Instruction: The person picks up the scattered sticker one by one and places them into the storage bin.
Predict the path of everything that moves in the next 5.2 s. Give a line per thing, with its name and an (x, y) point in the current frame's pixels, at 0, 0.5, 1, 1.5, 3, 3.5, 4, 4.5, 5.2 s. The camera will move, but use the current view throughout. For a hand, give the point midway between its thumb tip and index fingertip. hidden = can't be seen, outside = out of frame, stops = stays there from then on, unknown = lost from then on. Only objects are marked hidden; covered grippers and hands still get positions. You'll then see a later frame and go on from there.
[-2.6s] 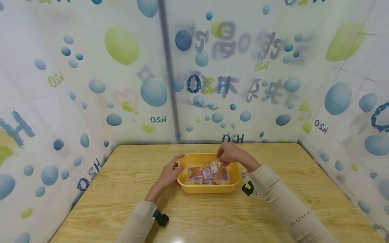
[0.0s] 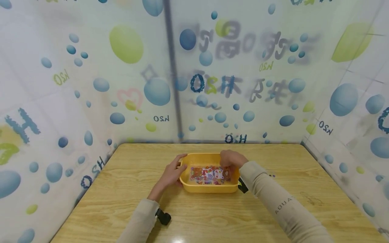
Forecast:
clear sheet of tiny colorful stickers: (258, 174) (258, 174) (258, 174) (258, 174) (258, 174) (263, 173) (264, 171) (264, 171) (264, 168)
right hand: (220, 166) (220, 167) (222, 168) (226, 161) (267, 172) (269, 175) (269, 174) (270, 166) (268, 165)

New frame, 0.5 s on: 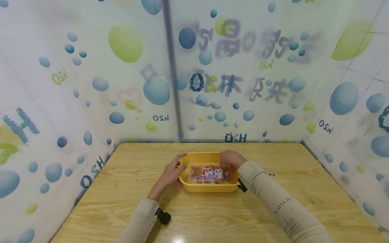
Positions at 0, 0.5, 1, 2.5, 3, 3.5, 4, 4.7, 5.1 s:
clear sheet of tiny colorful stickers: hidden hidden hidden (260, 173) (262, 172) (263, 171) (263, 170) (263, 167) (264, 163)
right hand: (220, 166) (221, 168) (225, 161) (267, 171) (269, 174) (269, 173) (270, 165) (268, 165) (270, 162)

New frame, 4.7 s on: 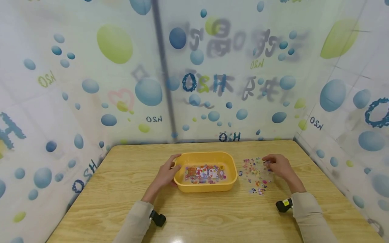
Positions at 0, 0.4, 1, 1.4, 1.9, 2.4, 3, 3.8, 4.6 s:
clear sheet of tiny colorful stickers: (257, 165) (257, 161) (257, 157) (255, 156) (252, 154) (246, 153) (235, 153) (216, 158) (209, 164)
right hand: (261, 163) (264, 159) (263, 155) (262, 153) (260, 151) (254, 150) (240, 149) (218, 152) (206, 157)

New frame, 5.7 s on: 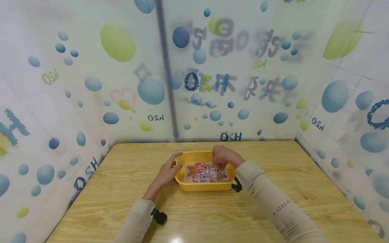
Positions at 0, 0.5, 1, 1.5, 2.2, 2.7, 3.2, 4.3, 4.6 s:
right hand: (211, 165) (212, 166) (211, 168) (211, 169) (213, 162) (232, 159) (252, 165) (258, 172) (258, 172)

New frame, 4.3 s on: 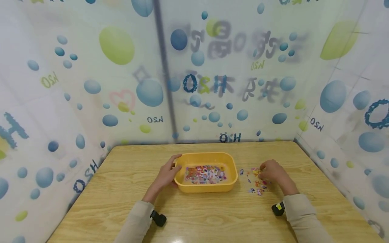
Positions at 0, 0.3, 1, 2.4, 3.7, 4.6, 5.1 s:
clear sheet of yellow, pink and blue stickers: (255, 181) (254, 180) (254, 179) (255, 167) (253, 162) (235, 159) (220, 159)
right hand: (257, 173) (257, 173) (256, 172) (260, 162) (259, 156) (241, 152) (224, 153)

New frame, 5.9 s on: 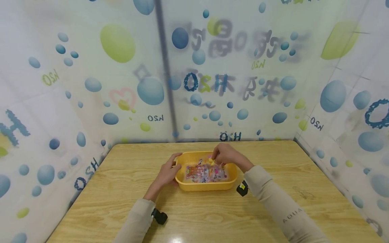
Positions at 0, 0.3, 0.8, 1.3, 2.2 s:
right hand: (212, 161) (211, 164) (212, 166) (210, 169) (212, 164)

